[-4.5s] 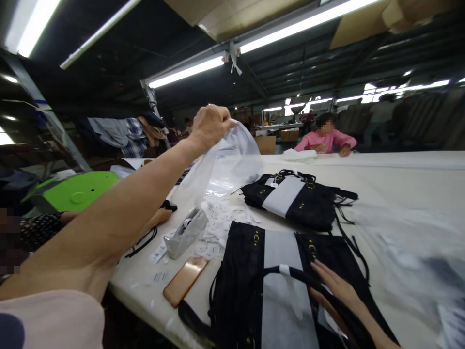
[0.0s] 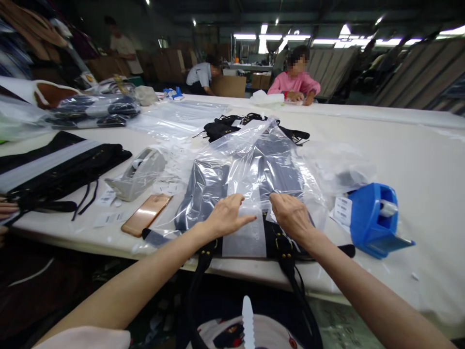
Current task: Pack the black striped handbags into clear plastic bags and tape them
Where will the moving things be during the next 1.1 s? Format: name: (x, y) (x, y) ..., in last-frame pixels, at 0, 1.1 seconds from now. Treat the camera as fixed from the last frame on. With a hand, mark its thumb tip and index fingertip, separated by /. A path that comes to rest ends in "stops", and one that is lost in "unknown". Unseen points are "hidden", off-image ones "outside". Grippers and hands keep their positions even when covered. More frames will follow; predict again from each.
right hand: (275, 201)/(273, 205) (269, 211)/(269, 209)

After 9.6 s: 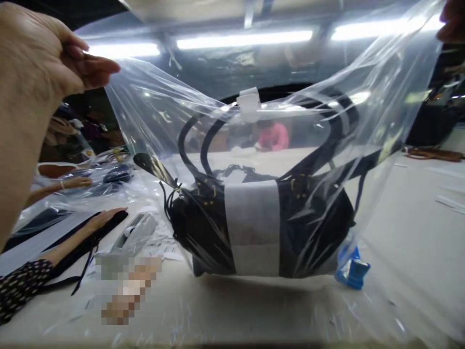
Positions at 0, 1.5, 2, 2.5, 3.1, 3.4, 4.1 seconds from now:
black handbag with white band: hidden (240, 272) (239, 254) (242, 227) (244, 234) (243, 233) (249, 233)
clear plastic bag: hidden hidden (241, 284) (245, 271) stops

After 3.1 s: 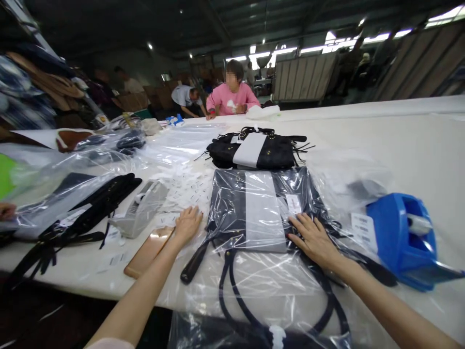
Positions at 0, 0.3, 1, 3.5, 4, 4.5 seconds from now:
black handbag with white band: (263, 210) (262, 210) (272, 211) hidden hidden (256, 220)
clear plastic bag: (263, 252) (264, 255) (265, 254) (312, 270) (276, 258) (262, 259)
left hand: (199, 213)/(196, 206) (230, 226)/(230, 209) (328, 297)/(323, 260) (388, 319)/(413, 317) (373, 327)/(365, 313) (239, 296)/(237, 271)
right hand: (289, 236)/(288, 220) (291, 240)/(293, 220) (378, 281)/(372, 256) unknown

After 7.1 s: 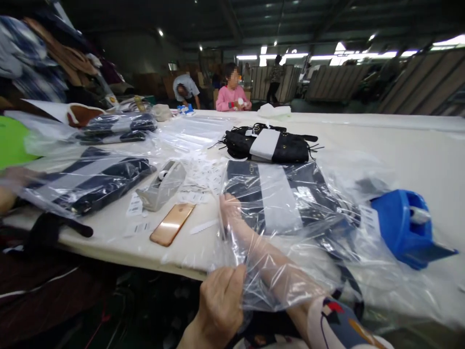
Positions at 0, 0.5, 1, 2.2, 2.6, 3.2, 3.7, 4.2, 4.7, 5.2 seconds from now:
white sheet of barcode labels: (368, 221) (368, 221) (368, 221) (368, 221) (369, 212) (367, 223) (385, 201) (379, 203) (383, 219) (382, 227)
left hand: (238, 285)/(246, 271) (251, 320)/(243, 277) (283, 199)/(275, 185) (260, 214)/(258, 199) (323, 224)/(327, 217) (336, 229)/(341, 227) (405, 214)/(393, 209) (412, 219)/(398, 212) (414, 226)/(403, 225) (411, 232)/(402, 232)

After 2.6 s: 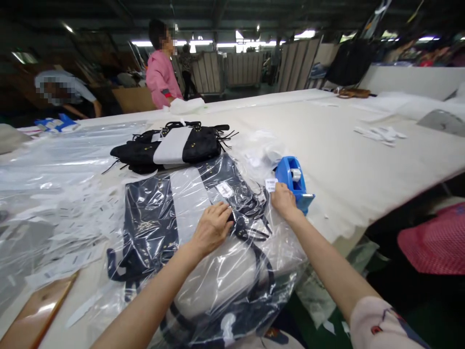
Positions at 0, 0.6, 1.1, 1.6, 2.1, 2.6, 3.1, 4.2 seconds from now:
white sheet of barcode labels: (272, 185) (275, 193) (272, 176) (264, 182) (268, 196) (270, 203) (273, 190) hidden
small white barcode sticker: hidden hidden hidden hidden hidden (271, 191) (292, 170) (224, 238)
left hand: (231, 222)/(234, 212) (242, 220)/(247, 216) (280, 185)/(276, 182) (278, 193)/(273, 187) (279, 199)/(276, 200) (280, 204)/(278, 205) (281, 190)/(277, 190) (216, 249)/(215, 257)
right hand: (276, 192)/(275, 189) (272, 190)/(270, 188) (275, 179)/(273, 177) (274, 183)/(269, 171) (276, 194)/(273, 196) (277, 194)/(275, 201) (303, 171)/(302, 164) (234, 240)/(241, 230)

